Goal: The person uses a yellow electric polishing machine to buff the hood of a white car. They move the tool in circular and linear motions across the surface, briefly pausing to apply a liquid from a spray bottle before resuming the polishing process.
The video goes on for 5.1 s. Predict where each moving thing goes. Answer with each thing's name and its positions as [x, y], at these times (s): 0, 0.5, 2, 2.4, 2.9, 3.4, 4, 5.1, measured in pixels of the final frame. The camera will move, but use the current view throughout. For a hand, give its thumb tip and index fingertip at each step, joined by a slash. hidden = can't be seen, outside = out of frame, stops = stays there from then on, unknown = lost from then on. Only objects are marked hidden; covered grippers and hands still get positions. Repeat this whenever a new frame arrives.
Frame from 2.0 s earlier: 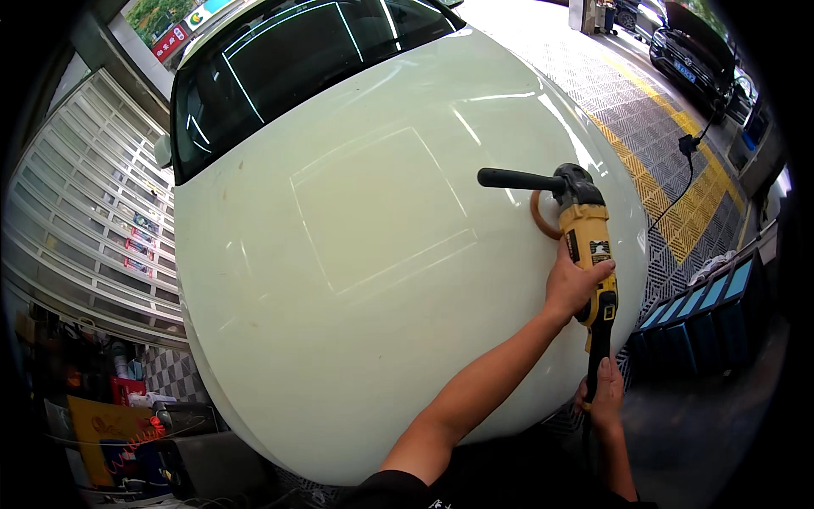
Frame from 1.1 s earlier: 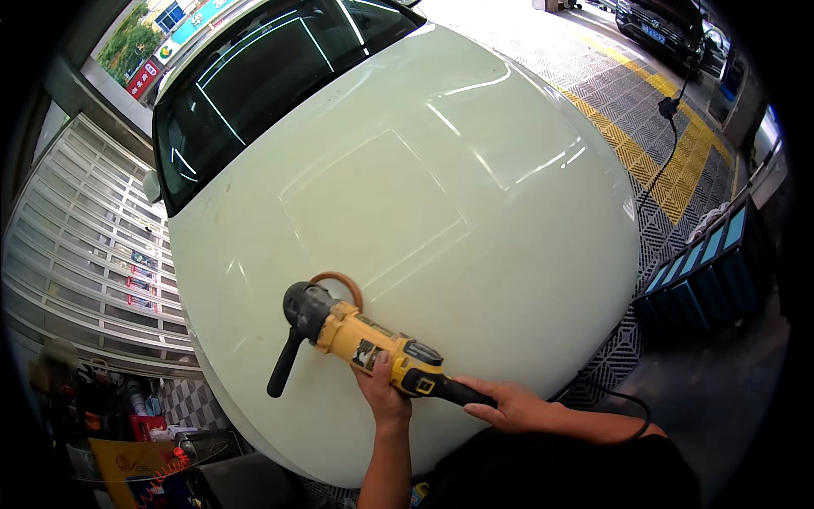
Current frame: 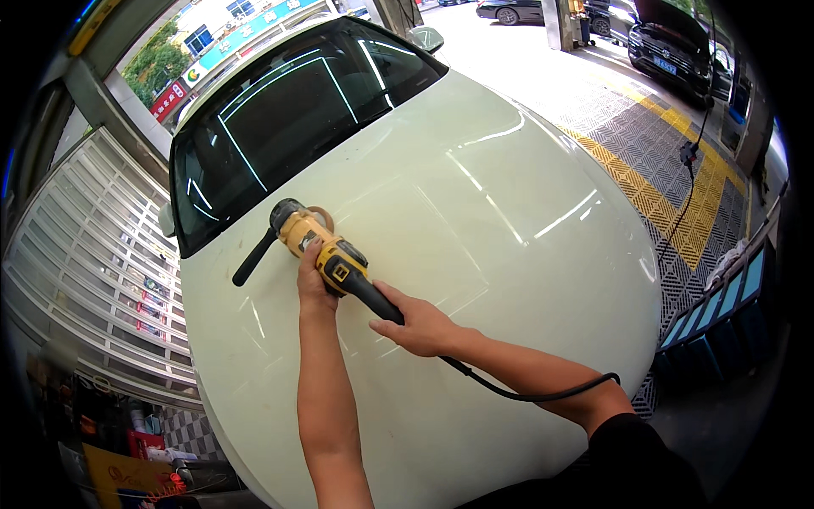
yellow electric polisher: [319, 248] [532, 161] [305, 172] [264, 212] [444, 118] [379, 170] [537, 143] [259, 368]
left hand: [318, 237]/[335, 237] [537, 152]/[522, 156] [305, 156]/[305, 164] [260, 198]/[267, 198] [447, 104]/[443, 114] [377, 160]/[378, 161] [540, 136]/[529, 136] [256, 363]/[267, 349]
right hand: [380, 322]/[384, 283] [576, 223]/[574, 213] [342, 190]/[346, 182] [298, 228]/[300, 216] [483, 149]/[485, 144] [432, 208]/[430, 192] [571, 202]/[572, 189] [327, 415]/[322, 385]

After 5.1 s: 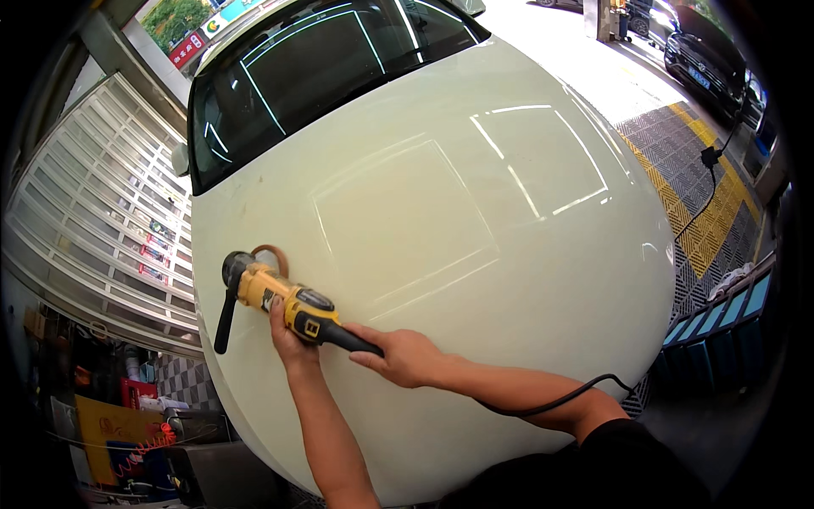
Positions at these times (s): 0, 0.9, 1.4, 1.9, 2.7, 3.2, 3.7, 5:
yellow electric polisher: [282, 300] [494, 253] [303, 322] [575, 228] [340, 398] [617, 397] [337, 428] [339, 311]
left hand: [279, 296]/[291, 282] [510, 262]/[493, 243] [251, 338]/[235, 327] [479, 194]/[467, 188] [281, 400]/[274, 407] [523, 384]/[518, 388] [285, 435]/[278, 444] [271, 321]/[267, 322]
right hand: [357, 356]/[352, 322] [537, 370]/[543, 333] [395, 391]/[386, 355] [615, 335]/[611, 308] [442, 462]/[428, 426] [640, 462]/[639, 436] [442, 476]/[429, 443] [439, 387]/[432, 349]

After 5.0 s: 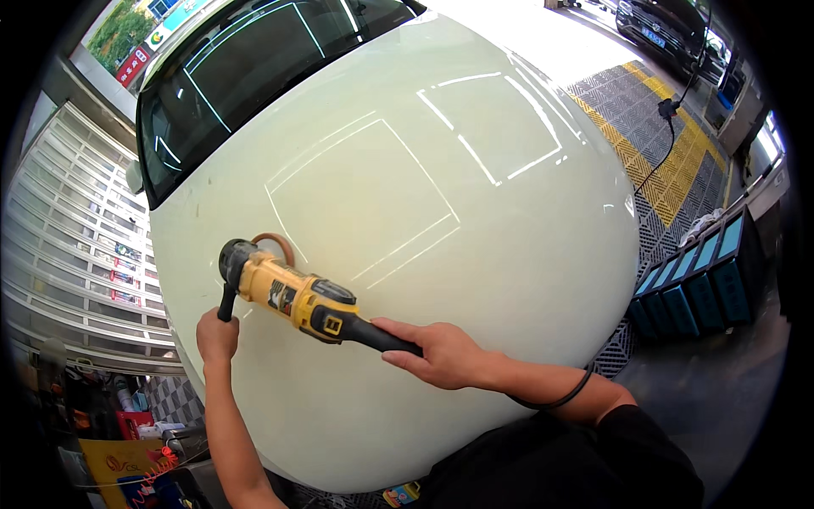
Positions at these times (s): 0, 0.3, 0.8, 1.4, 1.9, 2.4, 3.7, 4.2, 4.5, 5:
yellow electric polisher: [290, 294] [334, 241] [599, 188] [340, 215] [271, 267] [592, 216] [573, 293] [327, 376] [279, 403] [573, 356]
left hand: [231, 317]/[229, 318] [256, 269]/[253, 270] [511, 146]/[507, 145] [264, 236]/[263, 236] [223, 302]/[220, 303] [495, 171]/[494, 171] [455, 268]/[457, 273] [263, 387]/[260, 391] [240, 426]/[239, 430] [463, 356]/[465, 359]
right hand: [393, 354]/[382, 318] [440, 301]/[427, 268] [643, 279]/[637, 260] [431, 295]/[425, 256] [371, 304]/[359, 274] [634, 316]/[631, 294] [616, 384]/[615, 354] [435, 438]/[419, 402] [377, 439]/[356, 411] [621, 415]/[618, 383]

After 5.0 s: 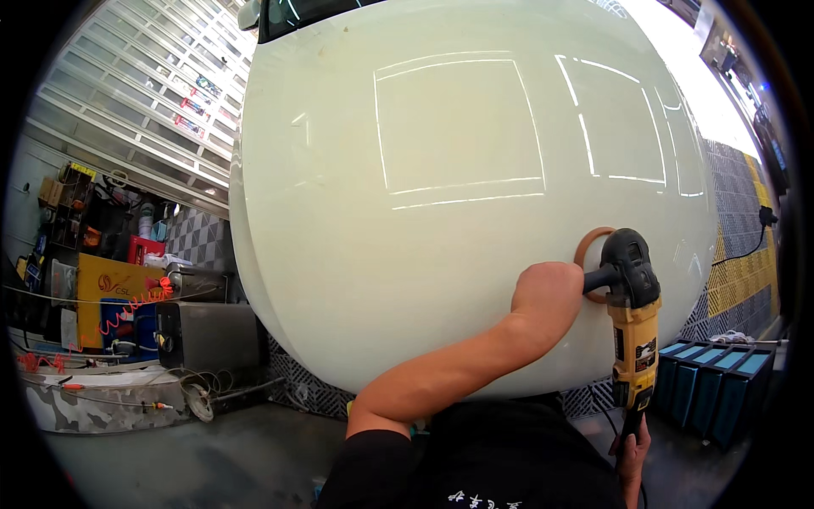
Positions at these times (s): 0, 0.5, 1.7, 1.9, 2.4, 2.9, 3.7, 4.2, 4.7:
yellow electric polisher: [636, 345] [416, 328] [472, 362] [363, 293] [326, 228] [338, 385] [503, 401] [351, 319] [526, 298]
left hand: [561, 286]/[560, 291] [328, 305]/[318, 311] [378, 308]/[362, 311] [292, 263]/[283, 267] [276, 199]/[274, 198] [274, 342]/[261, 338] [457, 313]/[444, 297] [291, 254]/[277, 263] [469, 214]/[418, 223]
right hand: [631, 432]/[637, 403] [482, 423]/[489, 388] [496, 454]/[513, 422] [416, 401]/[430, 367] [349, 344]/[372, 315] [368, 458]/[380, 436] [467, 470]/[481, 452] [378, 431]/[399, 401] [526, 423]/[543, 395]

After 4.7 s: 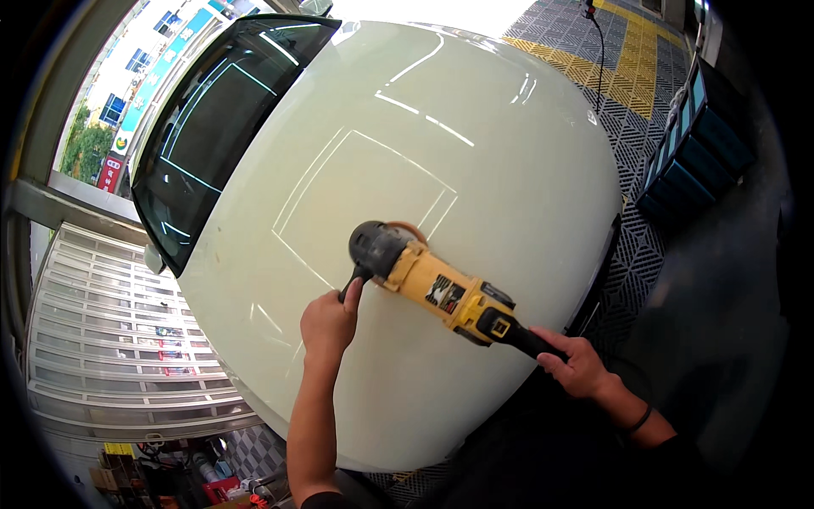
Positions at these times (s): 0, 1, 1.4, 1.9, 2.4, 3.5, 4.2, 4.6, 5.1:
yellow electric polisher: [440, 289] [292, 309] [383, 196] [560, 152] [296, 288] [447, 407] [405, 508] outside outside
left hand: [359, 280]/[344, 313] [248, 331]/[262, 359] [314, 200]/[309, 233] [501, 105]/[470, 129] [252, 303]/[262, 330] [366, 399]/[352, 413] outside outside outside
right hand: [539, 360]/[533, 330] [372, 318]/[363, 300] [475, 245]/[467, 218] [630, 236]/[622, 223] [375, 314]/[366, 291] [521, 459]/[520, 431] [529, 457]/[545, 429] [561, 458]/[569, 453] [464, 486]/[471, 482]

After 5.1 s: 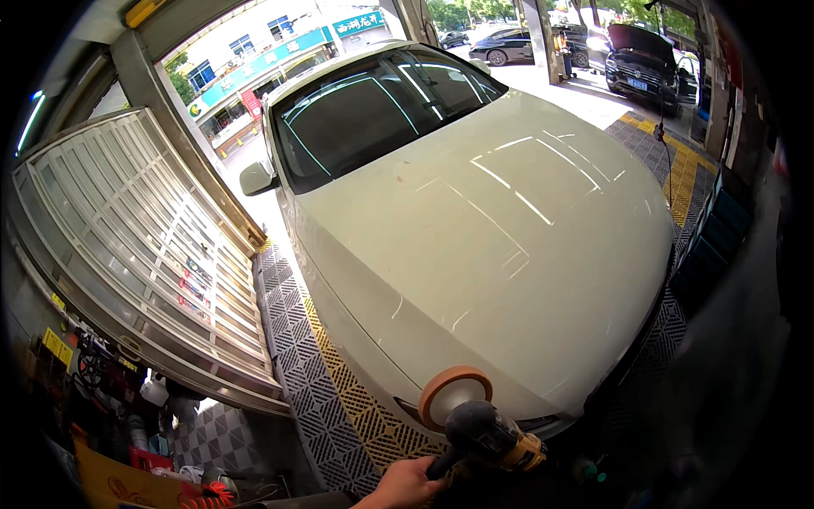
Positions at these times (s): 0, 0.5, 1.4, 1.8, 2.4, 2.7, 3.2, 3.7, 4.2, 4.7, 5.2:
yellow electric polisher: [515, 449] [526, 451] [583, 444] [599, 441] [611, 442] [618, 441] [591, 436] [556, 465] [547, 480] [543, 476] [542, 474]
left hand: [448, 478]/[441, 470] [464, 486]/[464, 473] outside outside outside outside outside outside outside outside outside
right hand: [564, 465]/[565, 466] [563, 487]/[562, 486] [620, 428]/[618, 440] [625, 435]/[611, 437] [633, 421]/[632, 427] [641, 414]/[636, 416] [588, 416]/[587, 418] [531, 446]/[532, 449] [533, 457]/[535, 461] [526, 459]/[530, 464] [524, 461]/[528, 468]

